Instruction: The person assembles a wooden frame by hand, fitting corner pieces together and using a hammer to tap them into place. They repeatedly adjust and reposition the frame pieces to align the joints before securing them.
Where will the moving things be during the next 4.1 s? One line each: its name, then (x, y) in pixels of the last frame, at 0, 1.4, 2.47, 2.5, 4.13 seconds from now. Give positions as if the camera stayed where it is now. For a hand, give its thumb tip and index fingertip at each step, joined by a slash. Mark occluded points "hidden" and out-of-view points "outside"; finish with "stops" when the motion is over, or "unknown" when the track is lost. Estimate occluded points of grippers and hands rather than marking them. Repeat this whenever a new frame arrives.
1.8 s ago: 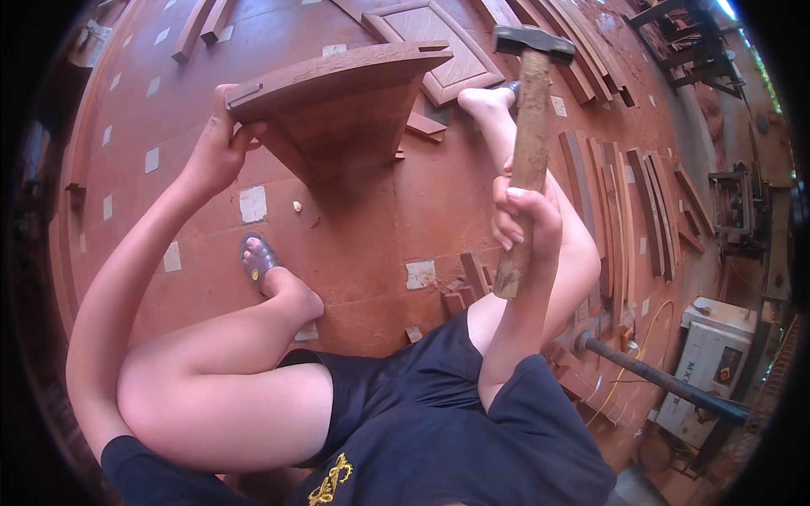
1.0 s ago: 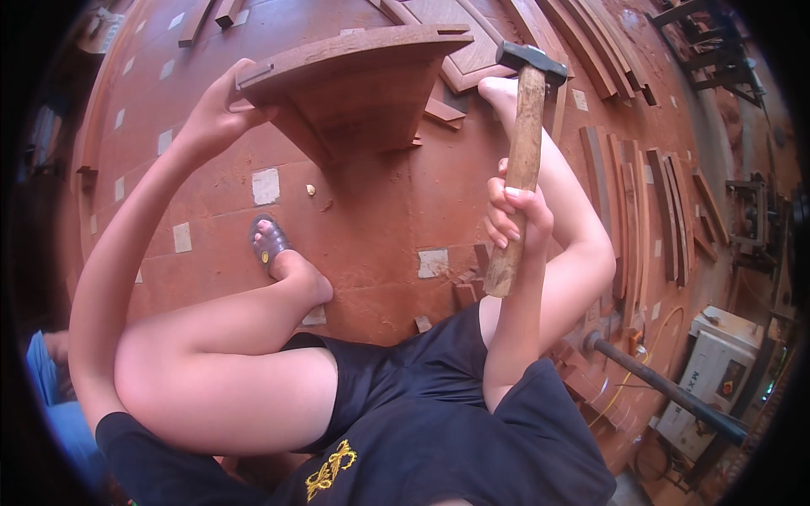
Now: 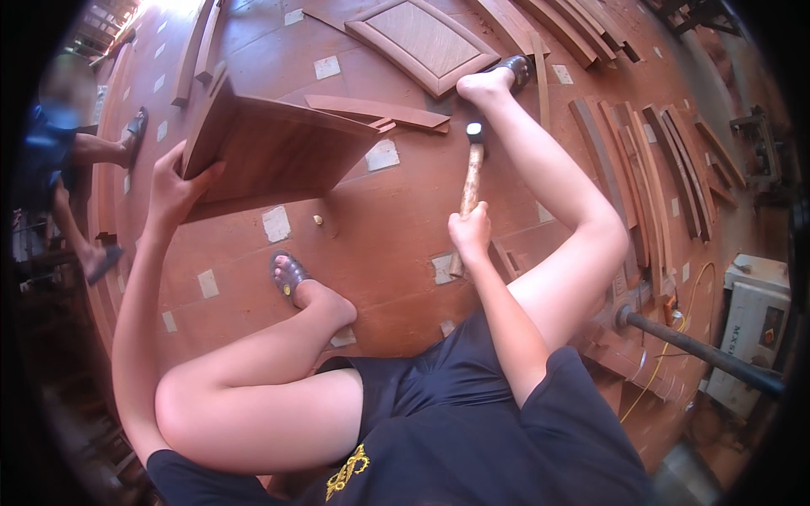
hammer with wooden handle: (470, 196) (448, 215) stops
wooden panel with three-sided frame: (272, 152) (359, 195) (352, 218) (349, 220) (333, 219)
grooved wooden frame rail: (377, 111) (377, 111) (363, 109) (363, 111) (262, 209)
left hand: (218, 164)/(211, 150) (303, 219)/(295, 205) (270, 205)/(267, 206) (271, 206)/(267, 207) (270, 205)/(269, 191)
right hand: (460, 217)/(477, 208) (447, 123)/(453, 130) (405, 114)/(412, 95) (410, 121)/(417, 101) (417, 176)/(374, 147)

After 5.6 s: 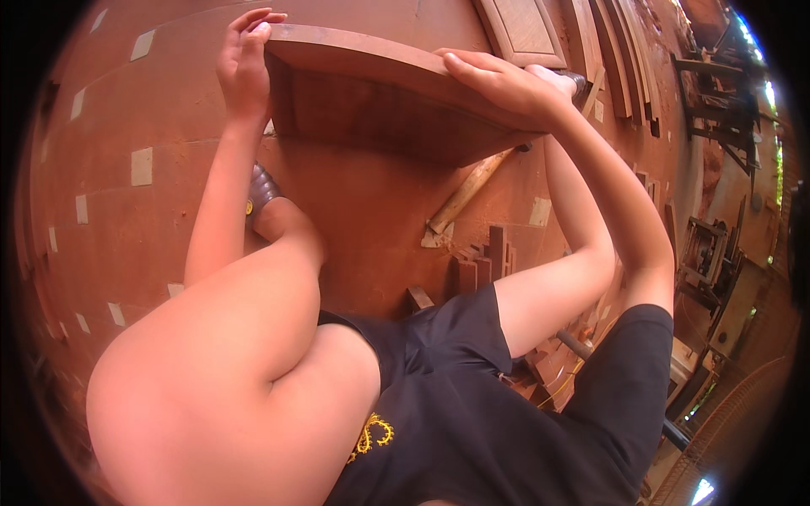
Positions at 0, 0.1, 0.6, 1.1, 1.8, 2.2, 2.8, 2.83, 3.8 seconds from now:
wooden panel with three-sided frame: (392, 111) (391, 113) (392, 120) (405, 125) (409, 146) (398, 175) (350, 187) (354, 185) (328, 176)
grooved wooden frame rail: (405, 66) (399, 64) (405, 76) (414, 91) (418, 119) (392, 208) (335, 253) (335, 250) (315, 243)
left hand: (261, 29)/(267, 11) (259, 29)/(261, 12) (251, 35)/(257, 17) (370, 45)/(333, 64) (348, 65)/(313, 87) (322, 166)/(305, 166) (261, 211)/(252, 196) (252, 205)/(241, 187) (178, 186)/(197, 167)
right hand: (441, 62)/(436, 55) (437, 64)/(431, 62) (436, 56)/(423, 61) (509, 37)/(466, 41) (538, 81)/(521, 76) (508, 217)/(469, 201) (418, 249)/(402, 243) (418, 246)/(403, 239) (413, 261)/(412, 234)

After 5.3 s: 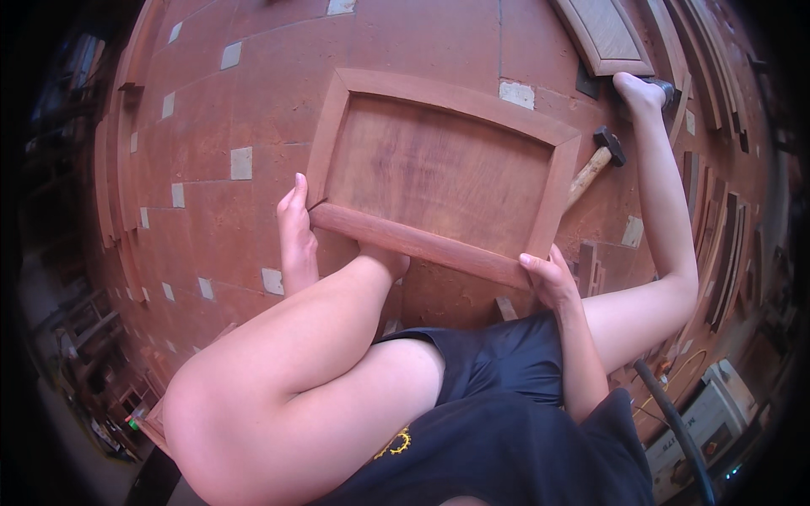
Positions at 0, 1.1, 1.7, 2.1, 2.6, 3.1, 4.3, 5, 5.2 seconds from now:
wooden panel with three-sided frame: (437, 175) (451, 155) (450, 152) (449, 166) (447, 153) (482, 142) (463, 144) (457, 157) (462, 157)
grooved wooden frame rail: (420, 245) (460, 137) (453, 115) (432, 123) (440, 110) (467, 104) (766, 239) (628, 148) (630, 171)
left hand: (298, 173)/(316, 175) (309, 120)/(322, 107) (311, 103)/(353, 100) (317, 101)/(359, 98) (320, 96)/(362, 92) (330, 90)/(367, 91) (308, 85)/(343, 80) (303, 109)/(341, 108) (306, 106)/(346, 104)
right hand: (524, 255)/(517, 232) (615, 156)/(593, 188) (380, 128)/(391, 96) (387, 127)/(388, 94) (379, 113)/(388, 85) (349, 82)/(373, 50) unknown

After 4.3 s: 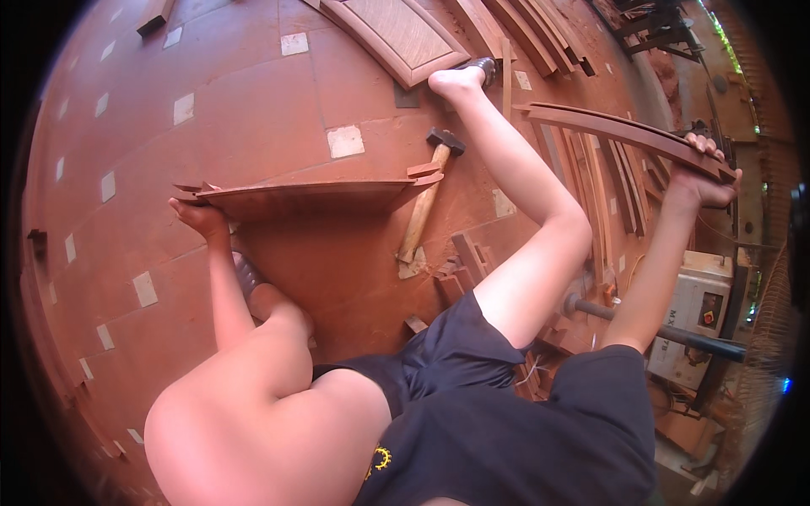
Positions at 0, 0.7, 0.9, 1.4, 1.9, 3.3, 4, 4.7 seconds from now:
wooden panel with three-sided frame: (316, 202) (312, 217) (315, 215) (317, 211) (318, 205) (304, 204) (276, 217) (313, 188)
grooved wooden frame rail: (629, 133) (448, 137) (459, 155) (449, 186) (406, 86) (296, 159) (277, 177) (309, 140)
left hand: (174, 199)/(200, 185) (175, 224)/(205, 212) (176, 220)/(207, 207) (174, 218)/(209, 195) (187, 208)/(217, 189) (189, 197)/(216, 193) (173, 175)/(193, 167) (171, 145)/(194, 143)
right hand: (736, 175)/(717, 160) (540, 98)/(499, 107) (548, 131)/(496, 132) (500, 210)/(496, 199) (465, 162)/(470, 153) (382, 193)/(389, 160) (367, 191)/(391, 159) (408, 130)/(413, 131)

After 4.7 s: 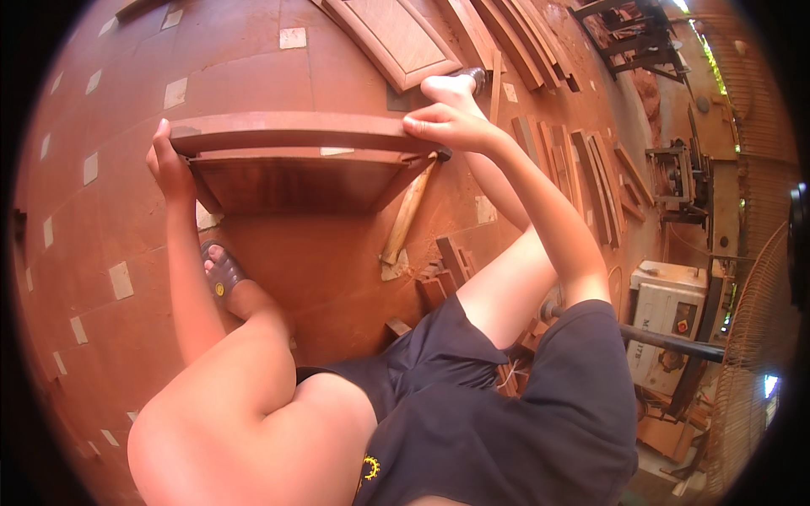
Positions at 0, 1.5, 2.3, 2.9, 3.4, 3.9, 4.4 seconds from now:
hammer with wooden handle: (411, 202) (410, 195) (455, 196) (545, 173) (482, 210) (441, 219) (460, 192)
wooden panel with three-sided frame: (301, 181) (292, 183) (313, 197) (312, 177) (311, 180) (304, 180) (295, 147)
grooved wooden frame rail: (304, 130) (295, 147) (302, 171) (304, 137) (301, 142) (292, 143) (289, 112)
left hand: (162, 125)/(185, 126) (153, 138)/(166, 126) (272, 192)/(257, 157) (287, 154)/(249, 136) (291, 166)/(252, 144) (288, 164)/(246, 148) (281, 138)/(238, 131)
right hand: (403, 127)/(405, 130) (391, 205)/(409, 202) (434, 214)/(437, 200) (506, 234)/(533, 181) (465, 260)/(482, 218) (432, 268)/(445, 228) (443, 221)/(443, 196)

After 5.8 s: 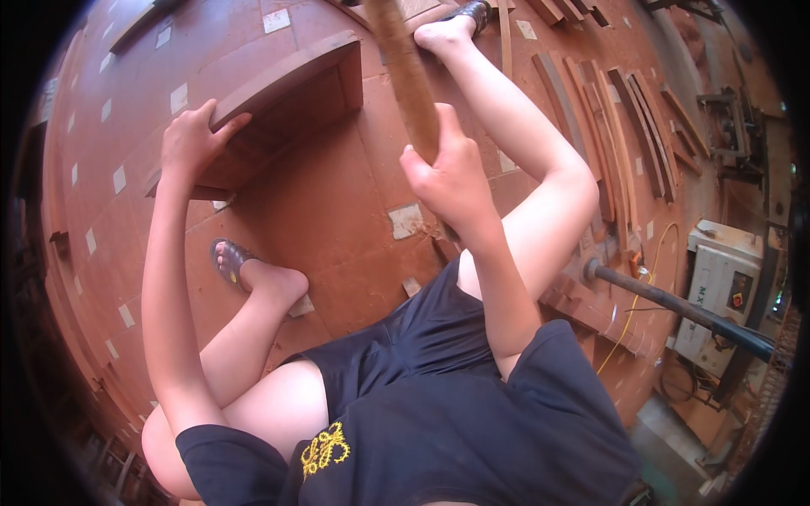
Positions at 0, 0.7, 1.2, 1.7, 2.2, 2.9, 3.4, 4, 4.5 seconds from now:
hammer with wooden handle: (415, 101) (411, 109) (355, 105) (209, 194) (226, 180) (249, 187) (311, 128) (423, 119) (414, 110)
wooden panel with three-sided frame: (278, 124) (260, 131) (274, 119) (283, 113) (282, 110) (285, 114) (285, 122) (284, 121) (272, 125)
grooved wooden frame rail: (253, 89) (242, 99) (251, 83) (259, 85) (261, 87) (266, 81) (271, 89) (264, 90) (254, 93)
left hand: (247, 116)/(209, 122) (168, 124)/(177, 127) (181, 169)/(195, 154) (192, 173)/(208, 167) (194, 172)/(208, 169) (192, 179)/(197, 175) (195, 178)/(206, 169) (186, 187)/(189, 172) (184, 193)/(186, 179)
right hand: (407, 149)/(420, 115) (412, 152)/(417, 120) (371, 164)/(367, 131) (237, 225)/(232, 195) (256, 220)/(256, 192) (281, 235)/(275, 202) (325, 172)/(335, 139) (416, 125)/(410, 118) (399, 123)/(402, 116)

